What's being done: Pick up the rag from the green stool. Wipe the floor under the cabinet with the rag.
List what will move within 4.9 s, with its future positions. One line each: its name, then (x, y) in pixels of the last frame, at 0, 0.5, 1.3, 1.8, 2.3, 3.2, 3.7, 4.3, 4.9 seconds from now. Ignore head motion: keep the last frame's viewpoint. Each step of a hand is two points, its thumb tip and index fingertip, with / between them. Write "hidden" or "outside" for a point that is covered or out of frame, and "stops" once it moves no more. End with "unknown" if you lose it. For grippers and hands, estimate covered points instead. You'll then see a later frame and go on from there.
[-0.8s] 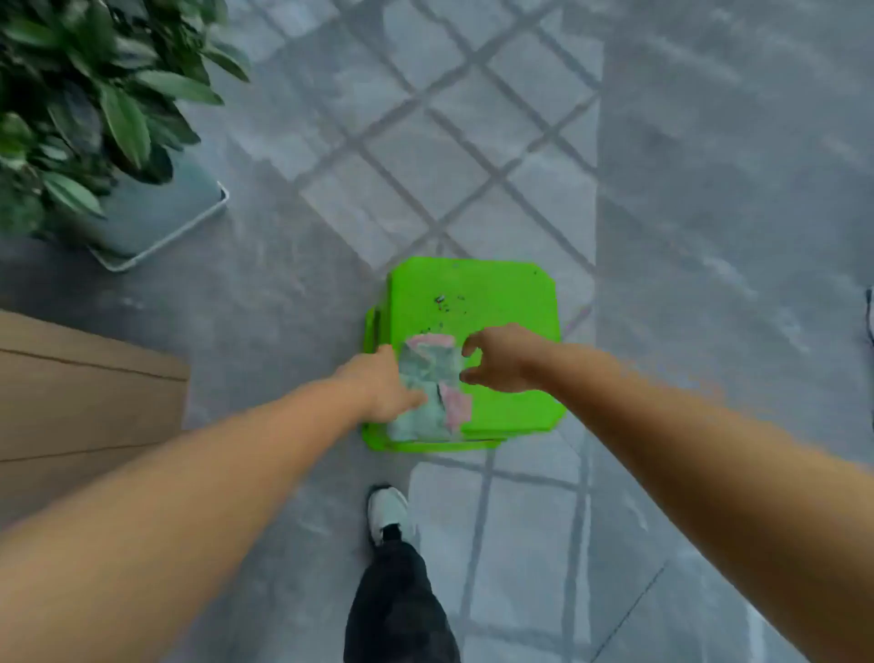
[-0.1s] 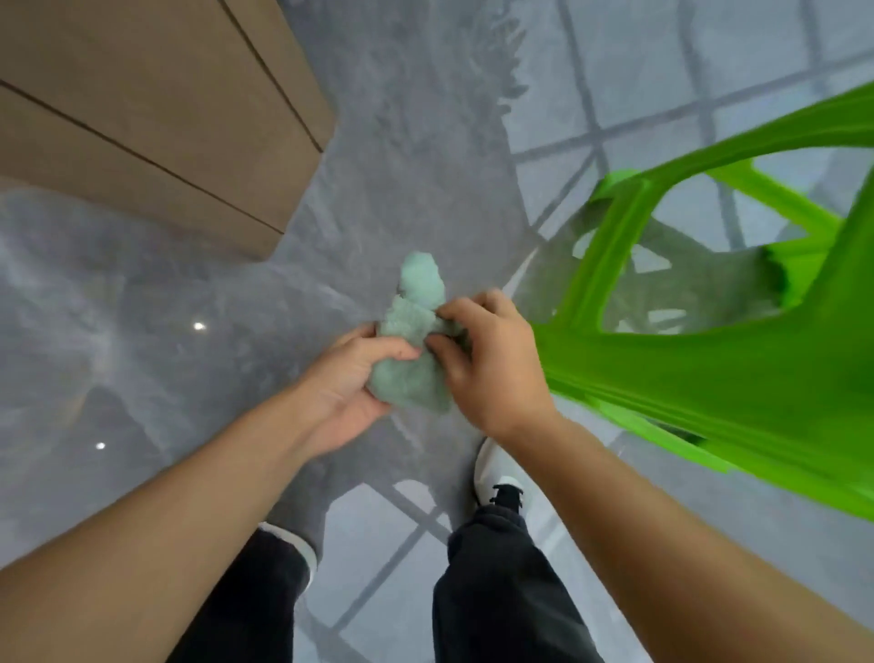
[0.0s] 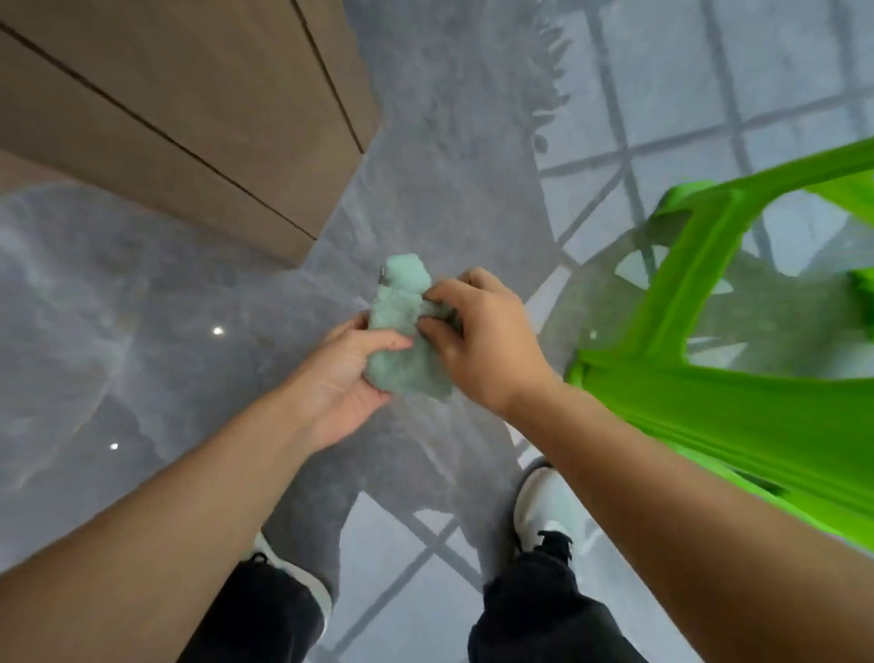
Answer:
green and pink rag: (407, 331) (347, 245) (335, 259) (426, 126) (356, 261) (309, 298) (227, 288) (262, 290) (182, 252)
left hand: (411, 346)/(424, 313) (313, 290)/(280, 290) (333, 335)/(239, 313) (327, 337)/(236, 314) (330, 340)/(238, 315) (267, 362)/(220, 349) stops
right hand: (427, 317)/(425, 303) (351, 262)/(335, 216) (324, 298)/(323, 247) (409, 149)/(431, 104) (364, 268)/(342, 228) (304, 342)/(297, 287) (232, 315)/(212, 279) (269, 317)/(252, 275) (183, 276)/(167, 234)

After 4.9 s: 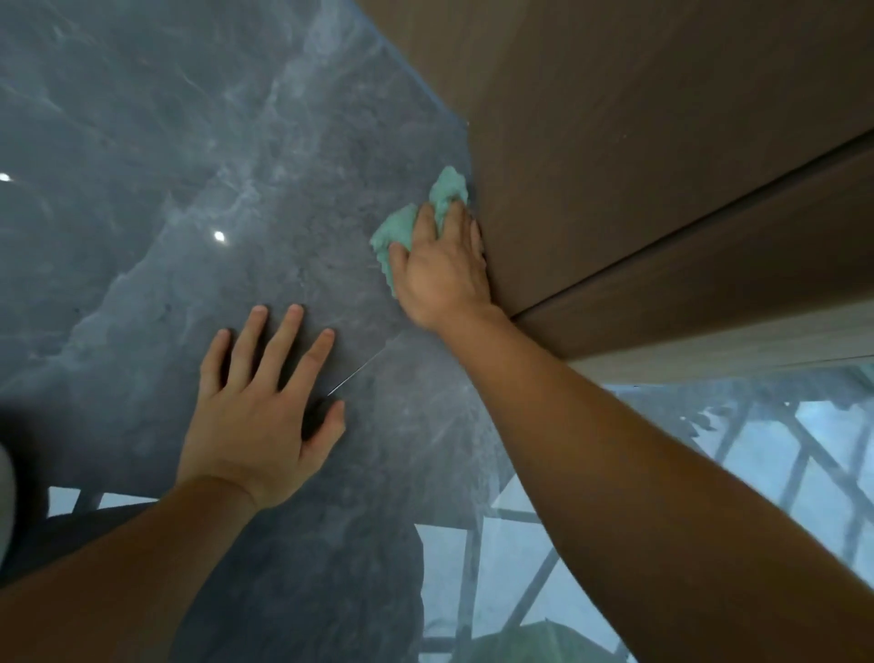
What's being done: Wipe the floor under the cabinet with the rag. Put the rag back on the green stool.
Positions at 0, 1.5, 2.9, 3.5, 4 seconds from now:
green and pink rag: (423, 230) (378, 419) (469, 506) hidden hidden
left hand: (333, 403)/(317, 334) (327, 395)/(314, 327) (255, 415)/(270, 467) unknown
right hand: (398, 241)/(434, 204) (340, 466)/(348, 399) (456, 417)/(407, 440) unknown

